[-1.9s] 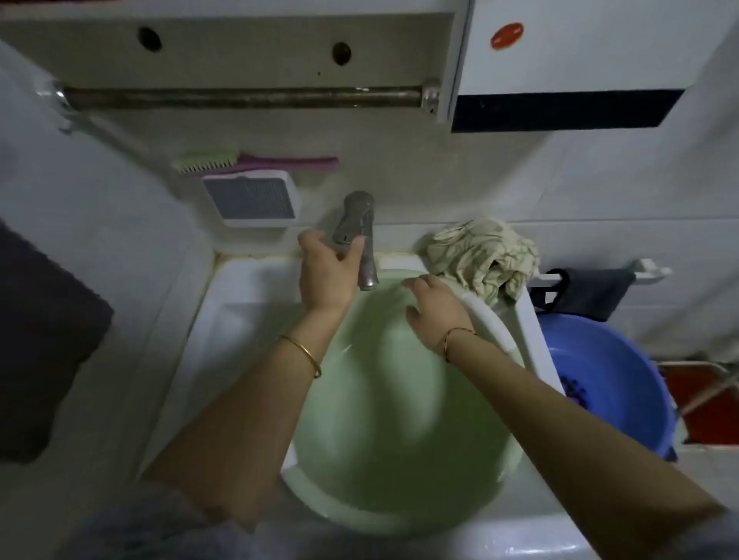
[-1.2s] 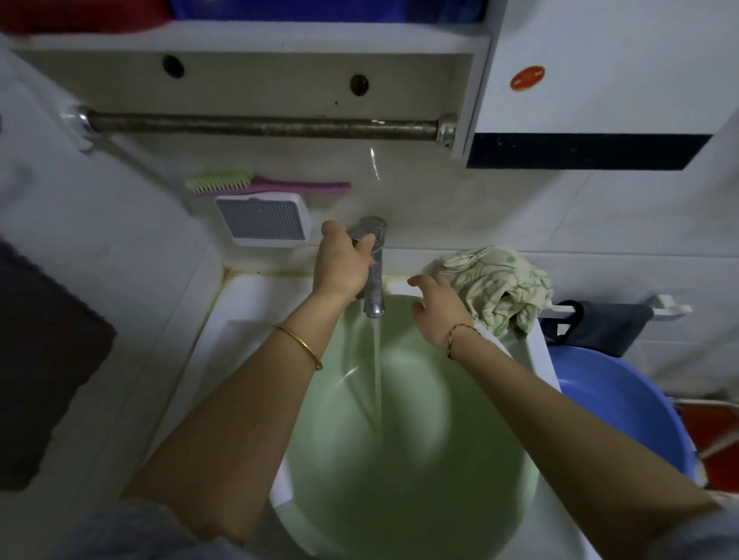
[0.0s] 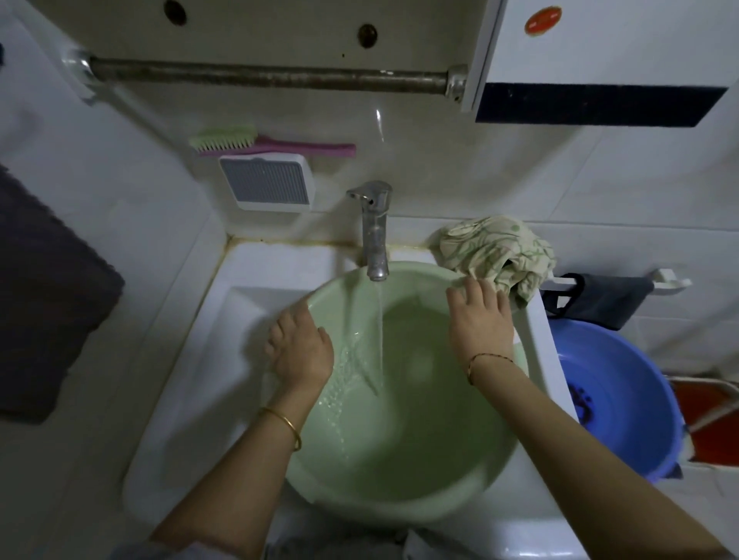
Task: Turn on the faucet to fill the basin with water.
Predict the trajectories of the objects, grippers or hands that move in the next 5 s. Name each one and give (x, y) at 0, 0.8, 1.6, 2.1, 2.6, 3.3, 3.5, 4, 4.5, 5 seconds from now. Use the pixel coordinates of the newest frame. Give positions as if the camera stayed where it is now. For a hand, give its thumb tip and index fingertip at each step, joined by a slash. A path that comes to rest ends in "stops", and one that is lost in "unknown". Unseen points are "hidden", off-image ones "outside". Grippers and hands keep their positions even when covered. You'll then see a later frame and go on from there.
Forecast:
left hand: (319, 330)/(301, 310) (325, 353)/(297, 316) (328, 349)/(297, 309) (327, 351)/(298, 309) stops
right hand: (469, 325)/(462, 309) (461, 342)/(465, 298) stops

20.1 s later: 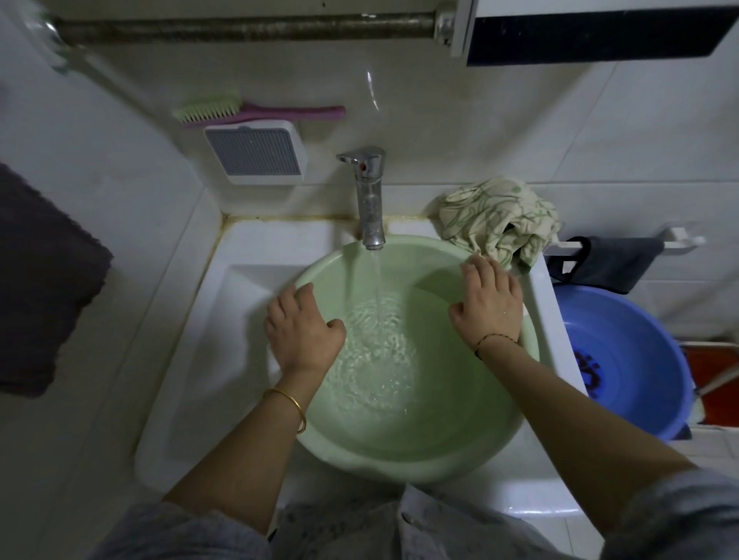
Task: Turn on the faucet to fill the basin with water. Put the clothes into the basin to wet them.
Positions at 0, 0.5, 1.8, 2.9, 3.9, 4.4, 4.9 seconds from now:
chrome faucet handle: (361, 157) (361, 157) (361, 157) (367, 158) (365, 174) stops
cream garment with green pattern: (499, 219) (499, 219) (499, 219) (499, 219) (495, 213) (406, 314) (393, 367)
left hand: (330, 329)/(307, 292) (329, 329)/(307, 291) (329, 329)/(307, 293) (368, 185)/(342, 128) (408, 240)/(431, 185) (389, 291)/(373, 253) (372, 329)/(370, 300)
right hand: (462, 309)/(469, 270) (462, 310)/(469, 271) (462, 311)/(470, 272) (464, 275)/(476, 237) (516, 217)/(512, 198) (408, 293)/(413, 262) (403, 319)/(395, 299)

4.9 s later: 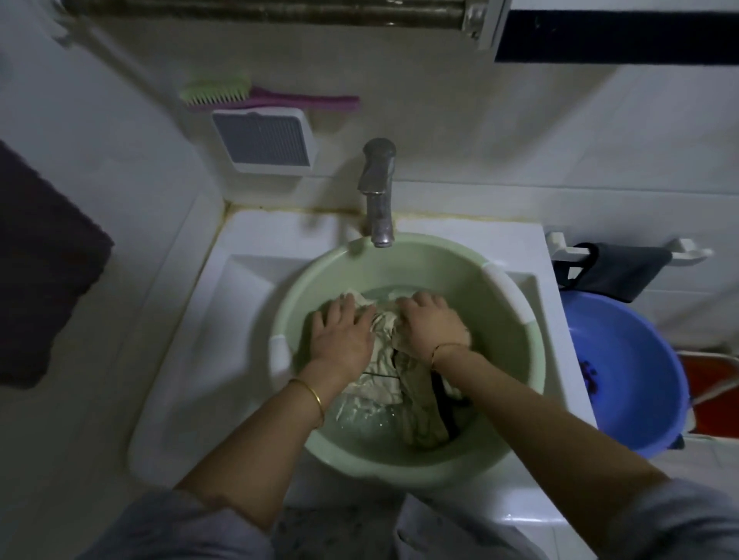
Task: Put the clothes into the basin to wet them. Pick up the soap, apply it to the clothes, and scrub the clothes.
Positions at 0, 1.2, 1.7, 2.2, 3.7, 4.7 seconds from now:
left hand: (375, 328)/(374, 298) (399, 357)/(391, 315) (414, 388)/(389, 333) (379, 349)/(389, 318) outside outside
right hand: (407, 319)/(400, 298) (397, 352)/(398, 313) (400, 372)/(401, 323) (410, 355)/(412, 336) (301, 101)/(294, 110) outside

